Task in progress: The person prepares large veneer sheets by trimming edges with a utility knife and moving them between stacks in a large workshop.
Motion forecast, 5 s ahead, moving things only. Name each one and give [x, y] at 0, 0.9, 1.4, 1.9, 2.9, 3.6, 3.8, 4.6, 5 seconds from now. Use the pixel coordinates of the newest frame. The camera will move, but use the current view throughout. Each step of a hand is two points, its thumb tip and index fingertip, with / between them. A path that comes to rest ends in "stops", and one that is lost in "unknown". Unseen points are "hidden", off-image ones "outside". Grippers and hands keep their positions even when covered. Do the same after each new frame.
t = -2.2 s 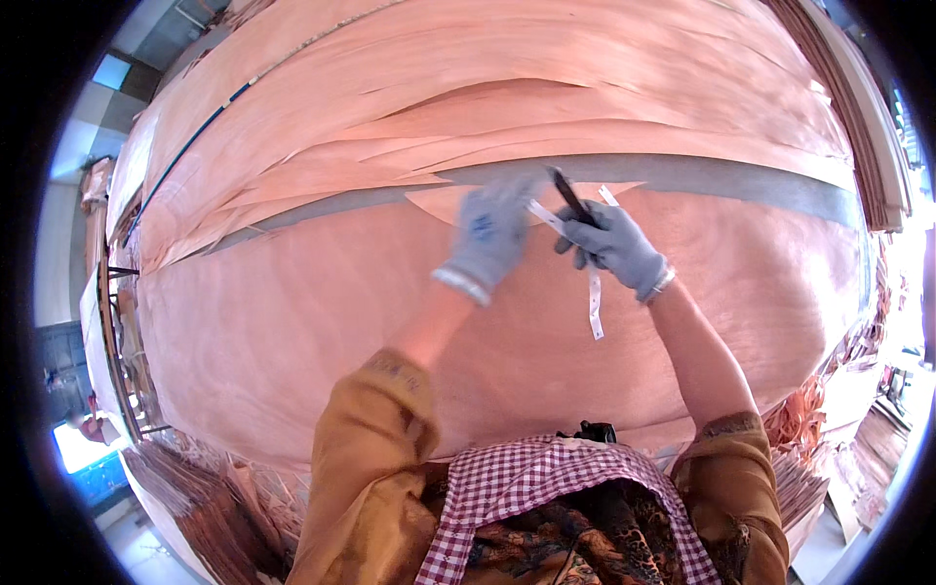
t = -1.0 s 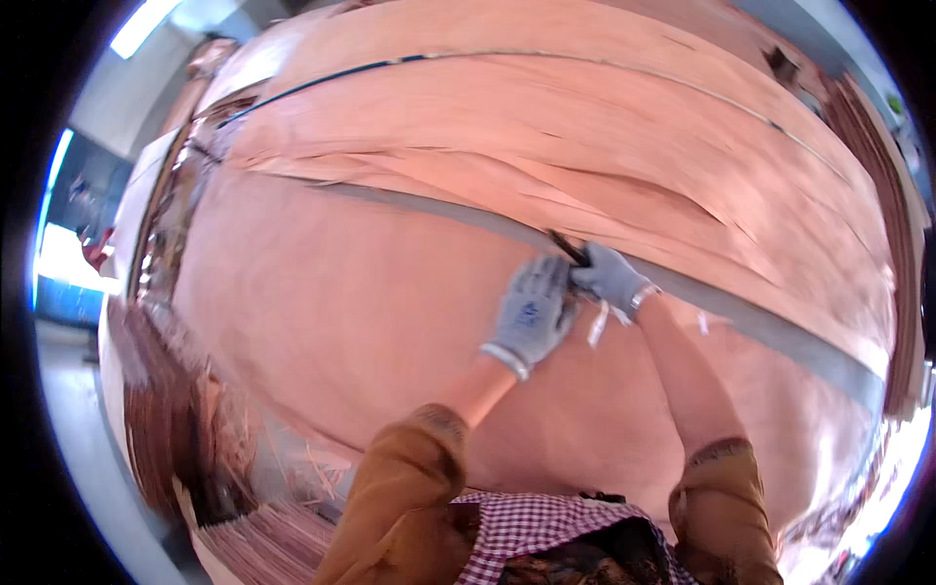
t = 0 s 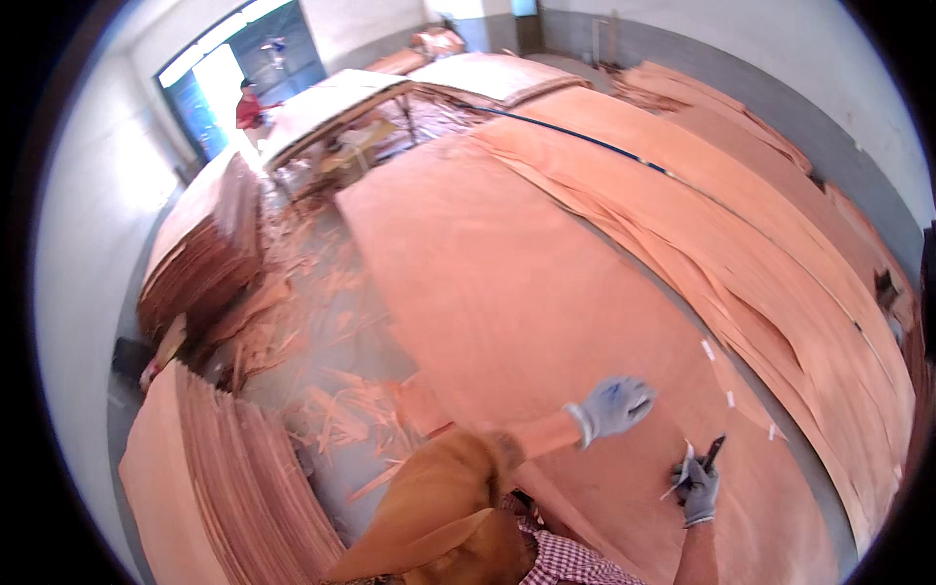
black utility knife: [711, 455] [601, 354] [627, 350] [456, 209] [409, 208] [398, 215] stops
white tape strip: [682, 475] [286, 388] [263, 316] [266, 255] [357, 162] [468, 159] [464, 158] [461, 150] [459, 146]
left hand: [646, 406]/[649, 395] [291, 389]/[298, 385] [266, 323]/[268, 319] [267, 258]/[270, 256] [352, 161]/[354, 161] [467, 157]/[468, 160] [465, 157]/[465, 160] [464, 160]/[471, 162] [477, 121]/[482, 116]
right hand: [693, 458]/[691, 462] [596, 365]/[603, 369] [617, 365]/[631, 360] [451, 218]/[456, 222] [399, 211]/[405, 214] [389, 213]/[392, 219] [387, 217]/[390, 223] stops

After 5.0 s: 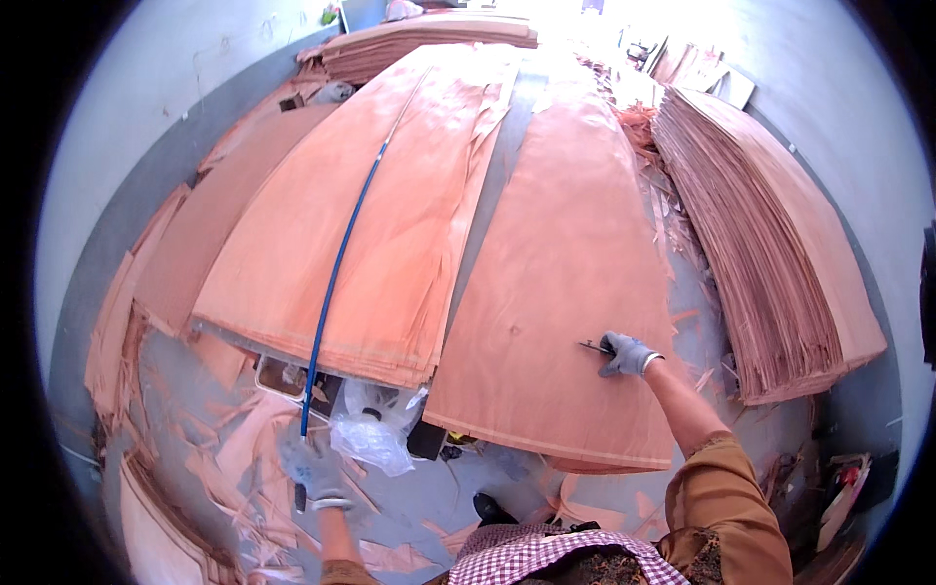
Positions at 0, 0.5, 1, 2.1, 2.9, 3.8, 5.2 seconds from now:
black utility knife: [598, 347] [586, 366] [671, 427] [603, 543] [696, 511] [734, 507] [810, 495]
large veneer sheet: [563, 234] [563, 234] [563, 234] [580, 255] [652, 267] [675, 363] [750, 343]
long blue pole: [366, 186] [466, 218] [548, 235] [356, 325] [662, 483] [700, 562] [741, 572]
left hand: [316, 436]/[301, 431] [533, 431]/[530, 407] [535, 385]/[522, 373] [487, 337]/[477, 325] [705, 328]/[702, 306] [671, 466]/[663, 461] [734, 472]/[733, 471]
right hand: [601, 373]/[606, 350] [578, 372]/[564, 366] [660, 442]/[662, 446] [598, 546]/[595, 539] [680, 521]/[675, 526] [724, 516]/[721, 519] [809, 501]/[806, 488]

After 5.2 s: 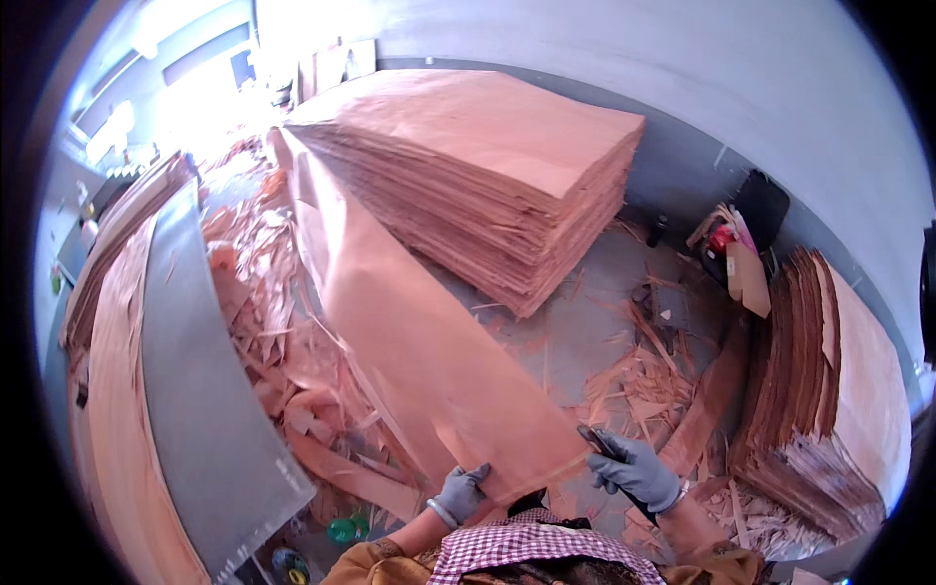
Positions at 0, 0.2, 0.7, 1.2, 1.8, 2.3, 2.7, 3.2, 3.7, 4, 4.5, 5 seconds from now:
black utility knife: [597, 442] [634, 352] [650, 169] [638, 124] [613, 118] [615, 114] [620, 123] [613, 114] [624, 117] [603, 110] [606, 114] [595, 105]
large veneer sheet: [395, 322] [445, 224] [476, 114] [512, 106] [507, 112] [518, 100] [533, 91] [531, 97] [541, 100] [528, 102] [534, 109] [512, 120]
long blue pole: [643, 509] [673, 422] [678, 229] [663, 164] [635, 142] [627, 131] [527, 57] [534, 65] [535, 68] [531, 68] [529, 76] [518, 73]
left hand: [485, 465]/[492, 457] [503, 397]/[506, 387] [538, 203]/[535, 205] [560, 153]/[553, 154] [480, 254]/[501, 239] [463, 229]/[467, 227] [499, 154]/[505, 157] [543, 174]/[544, 177] [557, 175]/[556, 177] [522, 167]/[526, 175] [557, 171]/[553, 173] [529, 178]/[530, 179]
right hand: [592, 461]/[584, 433] [630, 369]/[612, 353] [644, 183]/[638, 183] [636, 133]/[632, 132] [614, 123]/[612, 125] [615, 120]/[617, 124] [621, 127]/[624, 132] [614, 119]/[617, 122] [624, 121]/[626, 124] [605, 115]/[607, 118] [606, 118]/[609, 120] [596, 110]/[598, 111]

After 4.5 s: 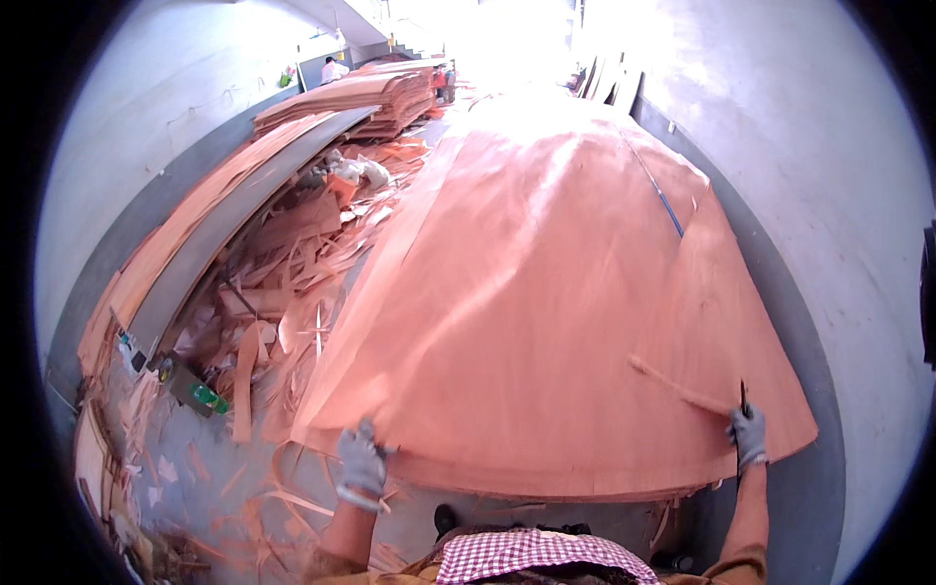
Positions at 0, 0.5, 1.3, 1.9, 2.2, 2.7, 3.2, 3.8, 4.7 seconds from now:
black utility knife: [744, 401] [754, 362] [760, 366] [768, 366] [775, 395] [798, 487] [744, 426] [545, 318] [306, 214]
large veneer sheet: [541, 292] [529, 277] [561, 292] [566, 299] [560, 294] [588, 261] [543, 250] [490, 208] [490, 208]
long blue pole: [673, 218] [667, 199] [760, 446] [769, 460] [774, 467] [733, 241] [688, 245] [436, 199] [274, 169]
left hand: [372, 422]/[370, 418] [367, 387]/[373, 390] [346, 372]/[348, 380] [359, 382]/[356, 394] [375, 396]/[371, 400] [364, 394]/[361, 403] [376, 404]/[376, 412] [257, 469]/[265, 472] [231, 477]/[239, 478]
right hand: [735, 409]/[737, 416] [747, 373]/[749, 377] [751, 375]/[751, 379] [758, 374]/[760, 372] [764, 404]/[765, 405] [790, 493]/[791, 500] [727, 441]/[725, 450] [534, 342]/[539, 358] [299, 231]/[307, 238]

